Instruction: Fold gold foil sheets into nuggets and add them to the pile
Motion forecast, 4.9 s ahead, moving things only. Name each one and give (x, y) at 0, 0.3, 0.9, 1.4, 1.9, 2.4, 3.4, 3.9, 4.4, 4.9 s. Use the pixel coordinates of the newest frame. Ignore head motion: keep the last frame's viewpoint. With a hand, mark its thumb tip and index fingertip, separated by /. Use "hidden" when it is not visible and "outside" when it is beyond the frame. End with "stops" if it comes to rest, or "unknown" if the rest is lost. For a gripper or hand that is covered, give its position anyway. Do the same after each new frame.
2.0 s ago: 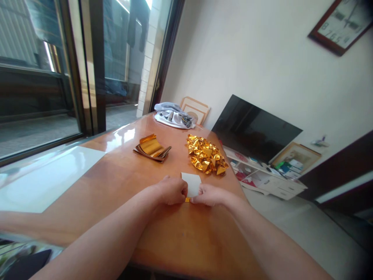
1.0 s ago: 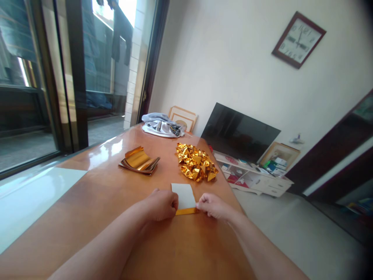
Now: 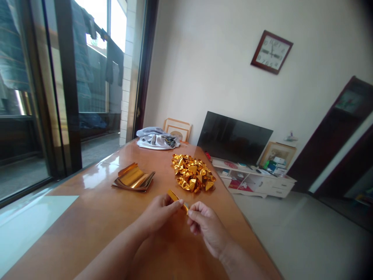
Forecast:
gold foil sheet with white back: (179, 202) (175, 196) (182, 208) (185, 211) (184, 211) (184, 211) (184, 209) stops
left hand: (183, 200)/(178, 208) (175, 203)/(175, 203) (176, 227)/(179, 226) (175, 224)/(178, 227) (174, 221)/(175, 222) (173, 222)/(175, 222) unknown
right hand: (189, 211)/(192, 215) (186, 212)/(188, 209) (193, 224)/(192, 227) (196, 221)/(195, 226) (196, 221)/(197, 222) (199, 221)/(197, 220) (198, 222)/(197, 222) (191, 232)/(188, 219) (195, 236)/(193, 222) (196, 231)/(195, 223)

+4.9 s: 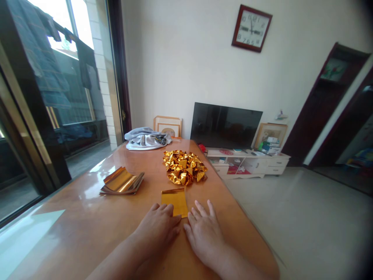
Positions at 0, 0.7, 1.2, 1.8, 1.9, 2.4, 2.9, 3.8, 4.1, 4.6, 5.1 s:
gold foil sheet with white back: (175, 202) (175, 205) (175, 205) (173, 208) (175, 208) (177, 206) (175, 200) (176, 215) stops
left hand: (179, 229)/(179, 226) (169, 234)/(167, 233) (167, 230)/(162, 238) (168, 233)/(162, 238) (167, 234)/(163, 237) (162, 224)/(163, 215) (183, 213)/(178, 218) (170, 231)/(170, 234) (174, 233)/(173, 235) (166, 237)/(166, 242) (161, 229)/(164, 230)
right hand: (185, 223)/(186, 215) (184, 225)/(187, 214) (186, 224)/(188, 219) (187, 215)/(185, 216) (187, 217)/(187, 221) (188, 217)/(188, 219) (188, 215)/(188, 218) (197, 206)/(194, 197) (184, 235)/(184, 228) (187, 232)/(186, 236) (186, 225)/(184, 228)

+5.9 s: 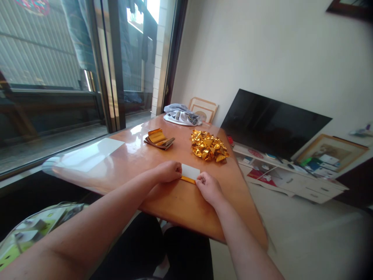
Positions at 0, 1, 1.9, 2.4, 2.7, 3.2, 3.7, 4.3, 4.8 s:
gold foil sheet with white back: (190, 173) (191, 174) (190, 174) (190, 174) (189, 174) (187, 174) (188, 173) (188, 167) (196, 164)
left hand: (179, 176)/(179, 176) (182, 177)/(185, 179) (187, 187)/(188, 186) (186, 188)/(186, 187) (184, 188)/(183, 187) (176, 182)/(173, 183) (177, 176)/(178, 177) (181, 166)/(179, 171) (193, 166)/(190, 170)
right hand: (198, 182)/(198, 182) (198, 182)/(196, 181) (199, 183)/(196, 180) (191, 191)/(192, 183) (190, 191)/(192, 182) (193, 187)/(193, 185) (195, 182)/(193, 184) (194, 173)/(195, 175) (198, 169)/(198, 173)

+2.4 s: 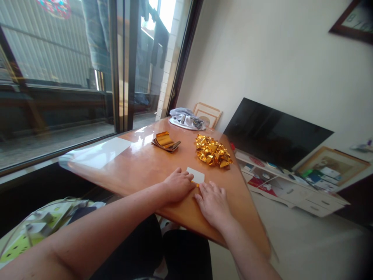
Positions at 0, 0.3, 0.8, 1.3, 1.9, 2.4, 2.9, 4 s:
gold foil sheet with white back: (196, 177) (195, 177) (193, 178) (194, 176) (194, 170) (202, 168) stops
left hand: (192, 191)/(192, 189) (190, 190)/(189, 190) (183, 184)/(180, 185) (183, 179)/(184, 179) (188, 169)/(185, 174) (200, 170)/(196, 173) (196, 172)/(195, 175) (197, 174)/(195, 176)
right hand: (197, 194)/(197, 186) (196, 194)/(198, 185) (199, 191)/(198, 188) (200, 185)/(199, 187) (200, 176)/(200, 179) (204, 173)/(203, 177) (201, 171)/(202, 176) (200, 174)/(201, 176)

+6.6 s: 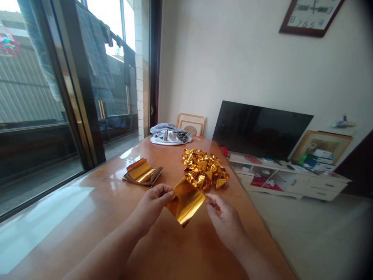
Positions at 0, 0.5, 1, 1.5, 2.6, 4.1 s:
gold foil sheet with white back: (185, 201) (180, 213) (182, 222) (187, 228) (187, 240) (186, 237)
left hand: (177, 192)/(174, 196) (177, 199)/(177, 200) (183, 206)/(181, 205) (183, 202)/(184, 198) (180, 225)/(184, 231) (166, 218)/(172, 218)
right hand: (210, 207)/(205, 197) (205, 205)/(200, 204) (202, 208)/(199, 199) (196, 218)/(196, 203) (203, 223)/(201, 221) (200, 237)/(197, 241)

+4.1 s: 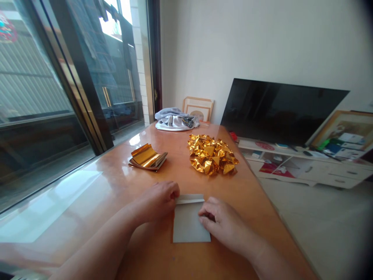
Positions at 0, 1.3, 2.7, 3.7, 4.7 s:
left hand: (170, 201)/(177, 201) (172, 189)/(176, 189) (184, 184)/(181, 191) (192, 199)/(192, 194) (195, 203)/(195, 197)
right hand: (204, 219)/(202, 223) (197, 201)/(196, 187) (204, 197)/(203, 199) (200, 205)/(199, 207) (199, 203)/(197, 205)

